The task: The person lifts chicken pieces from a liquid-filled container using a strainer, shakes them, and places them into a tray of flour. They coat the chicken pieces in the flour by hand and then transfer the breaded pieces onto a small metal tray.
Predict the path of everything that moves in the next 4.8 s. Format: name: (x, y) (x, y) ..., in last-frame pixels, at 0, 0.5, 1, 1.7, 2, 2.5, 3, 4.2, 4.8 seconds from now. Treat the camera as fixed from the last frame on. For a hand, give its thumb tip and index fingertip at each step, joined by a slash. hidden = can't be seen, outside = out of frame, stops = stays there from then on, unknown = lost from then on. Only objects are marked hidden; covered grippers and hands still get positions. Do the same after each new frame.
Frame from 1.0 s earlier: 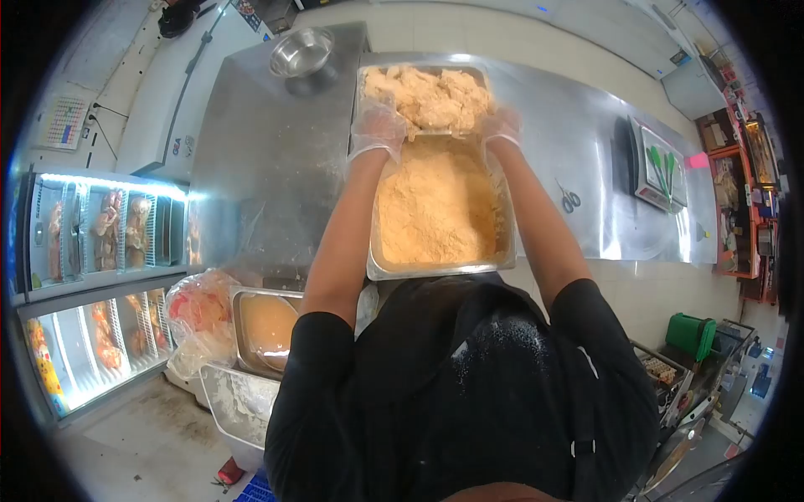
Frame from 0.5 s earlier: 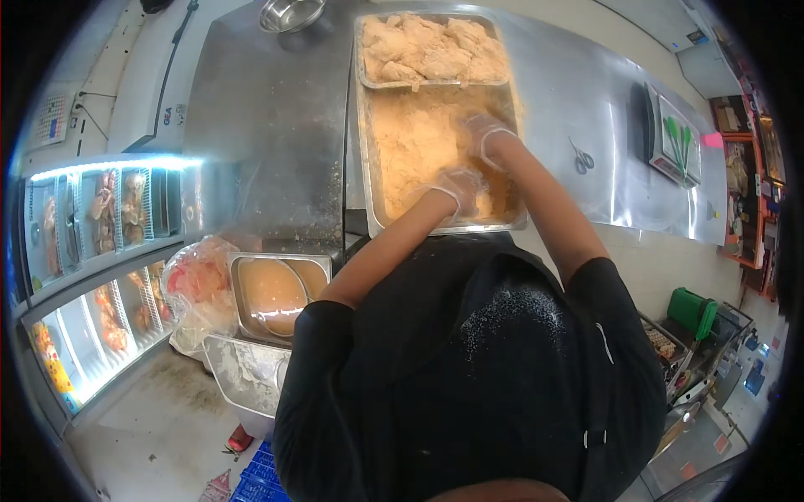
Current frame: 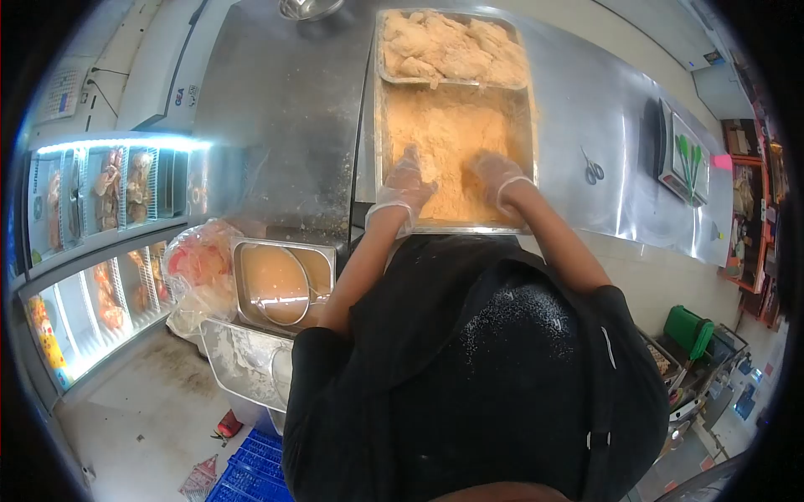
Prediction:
breaded chicken piece: (426, 167) (420, 184) (417, 176) (442, 137) (439, 117) (442, 17) (434, 22) stops
breaded chicken piece: hidden hidden (461, 151) (474, 130) (481, 115) (475, 33) stops
left hand: (432, 182)/(413, 152) (425, 197)/(415, 179) (421, 187)/(410, 171) (441, 141)/(433, 128) (437, 119)/(424, 99) (437, 22)/(429, 8) (439, 136)/(435, 122) (465, 129)/(460, 132) (435, 107)/(449, 111)
right hand: (476, 184)/(471, 166) (448, 168)/(434, 139) (452, 164)/(454, 147) (466, 137)/(475, 128) (490, 114)/(494, 100) (482, 31)/(495, 21) (479, 134)/(479, 121) (464, 120)/(469, 120) (470, 123)/(462, 126)

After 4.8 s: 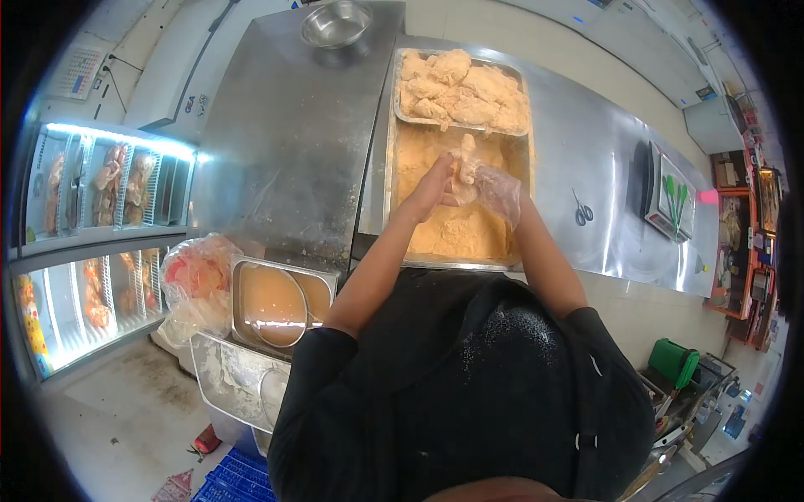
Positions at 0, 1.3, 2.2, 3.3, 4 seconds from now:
left hand: (446, 150)/(456, 154) (429, 157)/(425, 156) (201, 304)/(186, 308) (448, 206)/(439, 188) (689, 196)/(687, 183)
right hand: (474, 166)/(466, 168) (473, 176)/(470, 176) (510, 177)/(482, 158) (640, 326)/(632, 316) (654, 425)/(652, 434)

